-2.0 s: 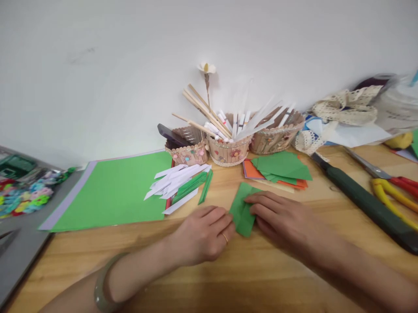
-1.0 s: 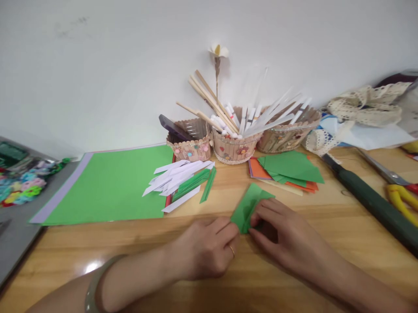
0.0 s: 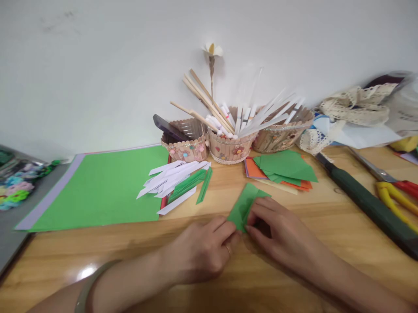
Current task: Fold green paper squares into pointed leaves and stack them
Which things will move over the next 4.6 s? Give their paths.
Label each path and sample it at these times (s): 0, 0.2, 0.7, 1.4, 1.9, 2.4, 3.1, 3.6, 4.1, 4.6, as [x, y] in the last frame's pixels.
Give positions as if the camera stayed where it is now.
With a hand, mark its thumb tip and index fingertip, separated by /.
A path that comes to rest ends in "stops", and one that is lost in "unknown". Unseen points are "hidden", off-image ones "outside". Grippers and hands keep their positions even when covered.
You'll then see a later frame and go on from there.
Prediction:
green paper folded into a leaf: [245, 205] [246, 205] [252, 206] [252, 207] [252, 208] [254, 212] [243, 243] [254, 241] stops
left hand: [234, 241]/[233, 245] [235, 242]/[233, 246] [226, 224]/[232, 215] [228, 214]/[226, 219] [226, 214]/[225, 218] [229, 218]/[227, 216] [231, 213]/[230, 217] [233, 221]/[233, 219] [232, 219]/[236, 213] [232, 223]/[238, 217]
right hand: [253, 222]/[253, 232] [253, 223]/[250, 229] [251, 237]/[235, 226] [250, 233]/[235, 222] [255, 236]/[238, 227] [269, 208]/[256, 199] [247, 217]/[244, 223] [248, 210]/[240, 207] [250, 217]/[237, 214] [250, 218]/[236, 215]

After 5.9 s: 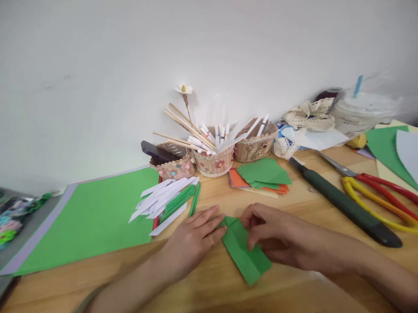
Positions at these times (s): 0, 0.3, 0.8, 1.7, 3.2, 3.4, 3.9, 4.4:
green paper folded into a leaf: [246, 250] [234, 216] [233, 217] [230, 215] [238, 242] [241, 244] stops
left hand: [216, 237]/[226, 229] [218, 241]/[231, 233] [223, 241]/[226, 240] [221, 242]/[223, 247] [221, 236]/[224, 229] [222, 231]/[223, 232] [221, 237]/[227, 232] [222, 231]/[226, 228]
right hand: [269, 249]/[254, 255] [246, 229]/[240, 237] [237, 238]/[236, 243] [236, 225]/[238, 233] [233, 256]/[225, 244] [237, 229]/[231, 231] [235, 217]/[233, 217] [235, 219]/[232, 221]

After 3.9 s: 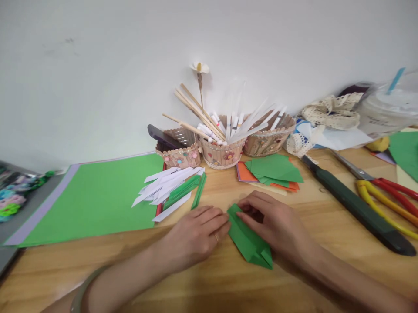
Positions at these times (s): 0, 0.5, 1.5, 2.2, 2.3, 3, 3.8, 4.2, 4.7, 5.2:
green paper folded into a leaf: [248, 238] [246, 239] [246, 242] [246, 242] [247, 241] [238, 215] [236, 214] stops
left hand: [227, 229]/[232, 225] [228, 224]/[231, 221] [222, 229]/[231, 220] [221, 231]/[231, 222] [221, 229]/[231, 221] [222, 226]/[222, 225] [223, 221]/[223, 227] [221, 220]/[223, 224] stops
right hand: [241, 211]/[239, 210] [240, 213]/[237, 215] [245, 223]/[236, 219] [244, 222]/[237, 220] [247, 222]/[236, 220] [264, 215]/[257, 219] [258, 221]/[255, 226] [255, 214]/[255, 224] [254, 214]/[255, 222] [253, 212]/[255, 220]

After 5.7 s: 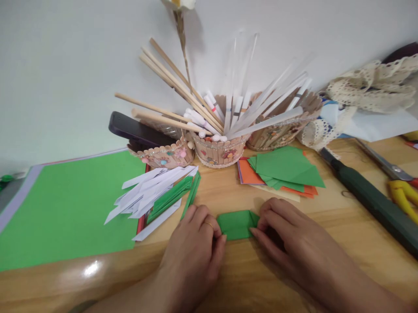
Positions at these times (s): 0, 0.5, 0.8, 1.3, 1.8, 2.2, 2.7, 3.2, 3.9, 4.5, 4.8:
green paper folded into a leaf: [236, 224] [237, 226] [235, 225] [237, 227] [236, 232] [228, 242] [237, 239] [238, 238] [238, 239] [236, 234] [235, 232]
left hand: [217, 231]/[219, 241] [210, 231]/[220, 239] [225, 235]/[222, 235] [203, 247]/[222, 239] [210, 243]/[215, 226] [220, 239]/[228, 222] [219, 241]/[229, 241] [218, 246]/[220, 251] [222, 250]/[221, 247] [218, 246]/[216, 254] [221, 246]/[218, 252]
right hand: [257, 225]/[262, 236] [263, 224]/[260, 232] [267, 246]/[248, 242] [280, 247]/[262, 241] [272, 274]/[266, 278] [262, 261]/[230, 250] [261, 242]/[252, 238] [262, 237]/[250, 232] [262, 237]/[248, 224] [259, 233]/[261, 239] [257, 230]/[259, 237]

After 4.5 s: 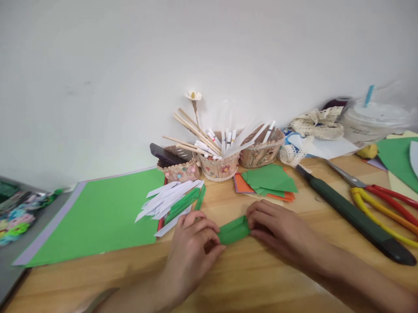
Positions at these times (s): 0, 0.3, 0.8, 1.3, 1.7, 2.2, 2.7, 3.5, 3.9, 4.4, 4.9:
left hand: [221, 243]/[219, 246] [223, 242]/[221, 245] [221, 234]/[221, 243] [221, 233]/[220, 243] [220, 235]/[220, 242] [216, 236]/[221, 235] [224, 246]/[233, 239] [218, 247]/[230, 238] [217, 247]/[229, 238] [218, 255]/[226, 239] [219, 248]/[223, 242]
right hand: [251, 228]/[253, 234] [249, 226]/[251, 233] [249, 223]/[252, 230] [249, 224]/[251, 230] [248, 223]/[252, 230] [248, 225]/[245, 225] [247, 230]/[238, 227] [245, 224]/[247, 231] [247, 224]/[246, 228] [258, 236]/[237, 226] [249, 234]/[239, 229]

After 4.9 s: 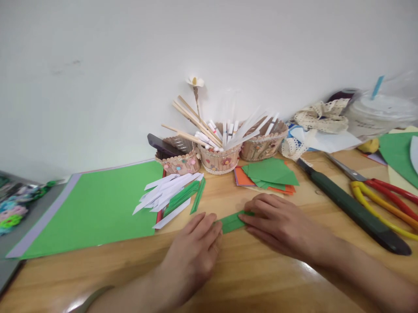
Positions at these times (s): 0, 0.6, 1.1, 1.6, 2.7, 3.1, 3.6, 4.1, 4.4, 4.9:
green paper folded into a leaf: [233, 223] [230, 222] [231, 226] [225, 232] [237, 227] [235, 220] [180, 192] [183, 192] stops
green paper square: [273, 171] [273, 171] [273, 171] [273, 171] [273, 171] [273, 171] [273, 171] [266, 171] [267, 174] [238, 221]
left hand: [219, 239]/[224, 234] [221, 224]/[222, 229] [218, 225]/[220, 222] [228, 235]/[231, 235] [223, 235]/[223, 239] [220, 227]/[215, 235] [179, 200]/[173, 189] [211, 221]/[214, 206] [209, 209]/[212, 199] [232, 230]/[234, 235]
right hand: [250, 226]/[239, 221] [242, 217]/[245, 223] [246, 222]/[245, 224] [236, 232]/[235, 236] [258, 225]/[256, 236] [257, 218]/[262, 228] [273, 181]/[262, 180] [273, 180]/[265, 174] [280, 173]/[271, 172] [249, 231]/[244, 233]

